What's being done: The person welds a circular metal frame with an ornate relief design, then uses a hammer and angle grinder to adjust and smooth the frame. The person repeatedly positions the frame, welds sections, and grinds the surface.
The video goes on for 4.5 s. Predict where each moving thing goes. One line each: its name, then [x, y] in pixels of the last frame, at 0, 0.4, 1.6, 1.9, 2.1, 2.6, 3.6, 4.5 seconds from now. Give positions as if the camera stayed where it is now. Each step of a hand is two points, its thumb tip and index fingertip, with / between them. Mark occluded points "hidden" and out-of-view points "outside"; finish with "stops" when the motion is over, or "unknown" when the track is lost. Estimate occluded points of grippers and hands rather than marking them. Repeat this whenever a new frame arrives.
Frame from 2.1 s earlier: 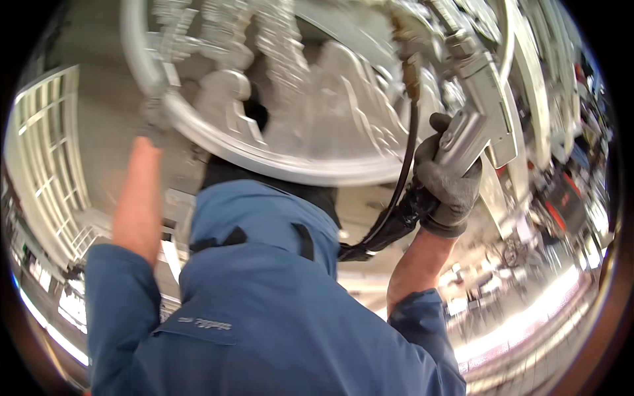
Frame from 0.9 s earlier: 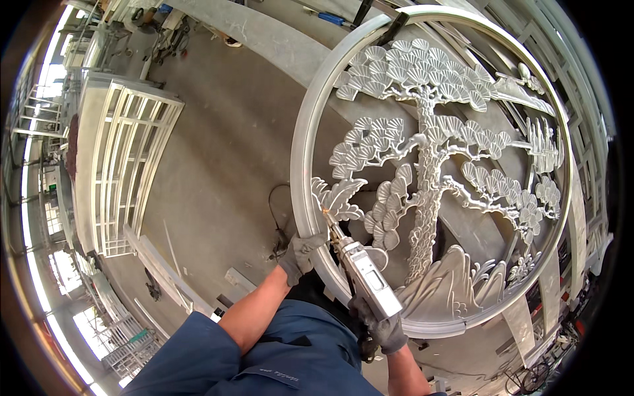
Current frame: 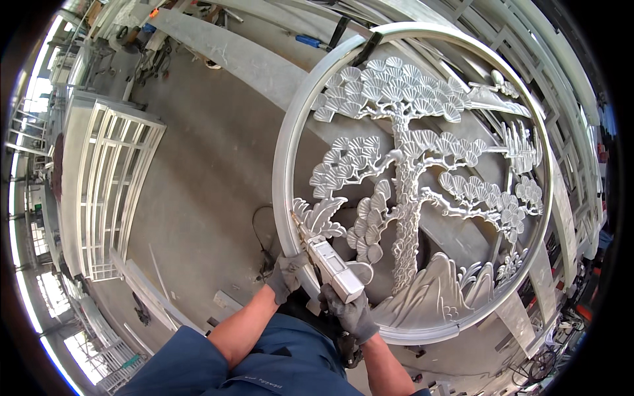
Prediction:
circular metal frame with tree relief: [411, 176] [406, 179] [407, 196] [407, 196] [407, 197] [407, 197] [407, 184] [410, 182]
handheld laser welding gun: [332, 267] [336, 262] [322, 266] [323, 267] [323, 268] [321, 271] [312, 290] [332, 274]
left hand: [303, 255]/[304, 245] [306, 253]/[306, 246] [303, 255]/[306, 240] [306, 256]/[308, 242] [308, 260]/[309, 248] [302, 254]/[307, 246] [307, 252]/[309, 254] [313, 257]/[316, 250]
right hand: [327, 288]/[324, 292] [328, 281]/[325, 285] [315, 287]/[316, 283] [315, 288]/[316, 284] [315, 288]/[316, 286] [315, 291]/[317, 289] [311, 315]/[317, 292] [326, 298]/[324, 303]

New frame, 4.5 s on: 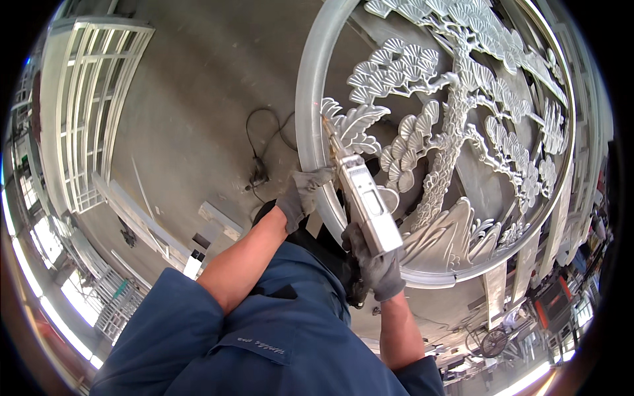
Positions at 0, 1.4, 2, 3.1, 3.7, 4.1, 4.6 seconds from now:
circular metal frame with tree relief: [456, 114] [449, 130] stops
handheld laser welding gun: [367, 201] [347, 190] [346, 196] [359, 188] [355, 190] [352, 194] [352, 197]
left hand: [330, 172]/[333, 164] [321, 164]/[326, 159] [320, 164]/[324, 161] [322, 169]/[325, 157] [319, 166]/[324, 153] [329, 168]/[332, 158] [321, 168]/[329, 156]
right hand: [357, 230]/[351, 235] [339, 220]/[339, 213] [338, 226]/[340, 213] [347, 213]/[343, 212] [343, 216]/[342, 213] [341, 220]/[341, 218] [341, 224]/[340, 220]

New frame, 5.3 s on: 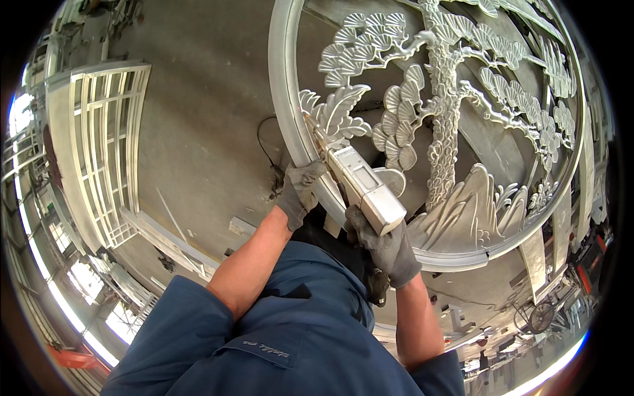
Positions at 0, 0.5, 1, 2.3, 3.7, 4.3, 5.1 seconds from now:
circular metal frame with tree relief: [445, 95] [444, 93] [440, 126] [439, 143] [438, 77] [452, 84] [452, 84]
handheld laser welding gun: [363, 185] [353, 167] [471, 244] [551, 242] stops
left hand: [322, 163]/[325, 150] [322, 164]/[325, 152] [312, 164]/[319, 160] [333, 202]/[344, 188] [360, 205]/[356, 200] [258, 200]/[268, 199] [167, 121]/[172, 122]
right hand: [355, 211]/[352, 211] [351, 200]/[350, 200] [423, 246]/[414, 243] [555, 237]/[550, 230] [506, 243]/[503, 241] [501, 240]/[499, 238] [422, 152]/[417, 151]

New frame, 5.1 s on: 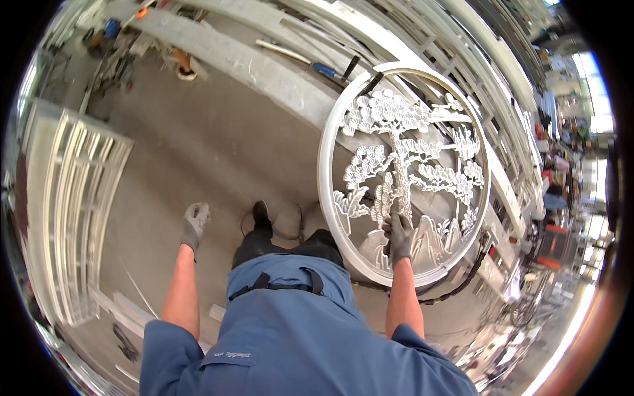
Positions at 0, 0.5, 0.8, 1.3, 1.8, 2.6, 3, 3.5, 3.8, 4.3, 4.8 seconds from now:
bar clamp with blue handle: [347, 67] [347, 67] [347, 67] [342, 66] [343, 51] [338, 107] [369, 224] [381, 277] [363, 289] [369, 292] [371, 297]
left hand: [206, 204]/[206, 206] [259, 60]/[257, 57] [329, 46]/[329, 40] [347, 69]/[348, 67] [345, 53]/[340, 54] [345, 87]/[347, 97] [377, 207]/[369, 216] [378, 270]/[371, 266] [365, 296]/[356, 290] [363, 297]/[358, 293] [373, 283]/[366, 280]
right hand: [394, 213]/[390, 214] [316, 110]/[312, 107] [316, 95]/[320, 94] [320, 84]/[320, 87] [313, 70]/[308, 69] [282, 175]/[281, 174] [316, 264]/[312, 264] [349, 313]/[341, 312] [331, 330]/[323, 331] [342, 327]/[334, 329] [340, 326]/[332, 328]

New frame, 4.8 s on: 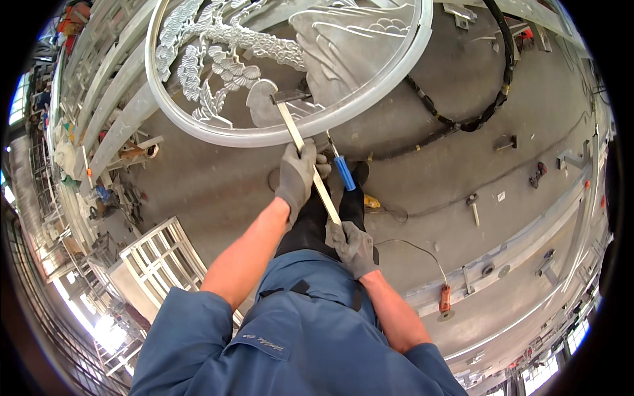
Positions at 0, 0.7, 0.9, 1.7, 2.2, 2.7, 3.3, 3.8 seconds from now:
bar clamp with blue handle: [310, 163] [308, 174] stops
left hand: [311, 142]/[313, 145] [306, 141]/[312, 146] [308, 141]/[312, 147] [306, 140]/[310, 144] [306, 141]/[308, 142] [306, 138]/[306, 146] [306, 133]/[310, 142] [299, 145]/[286, 148]
right hand: [335, 227]/[340, 233] [336, 185]/[347, 176] [348, 181]/[341, 178] [346, 175]/[330, 181] [335, 168]/[329, 178] [322, 170]/[333, 172] [317, 167]/[337, 170] [334, 178]/[331, 175]

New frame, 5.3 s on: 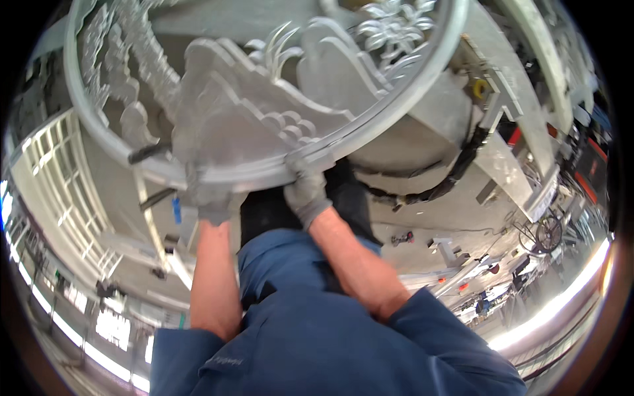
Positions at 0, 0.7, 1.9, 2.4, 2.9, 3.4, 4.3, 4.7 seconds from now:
circular metal frame with tree relief: [238, 64] [215, 50] [371, 179] [371, 179] [371, 179] [371, 179] hidden hidden
left hand: [189, 162]/[201, 147] [192, 151]/[204, 135] [215, 111]/[223, 113] [250, 121]/[252, 125] [283, 135]/[282, 141] [390, 165]/[365, 152] [270, 214]/[254, 213] [298, 216]/[285, 213]
right hand: [289, 160]/[292, 148] [293, 142]/[291, 131] [297, 258]/[292, 254] [315, 268]/[311, 262] [315, 270]/[309, 266] [264, 257]/[263, 251] [316, 223]/[318, 226] [330, 221]/[326, 220]

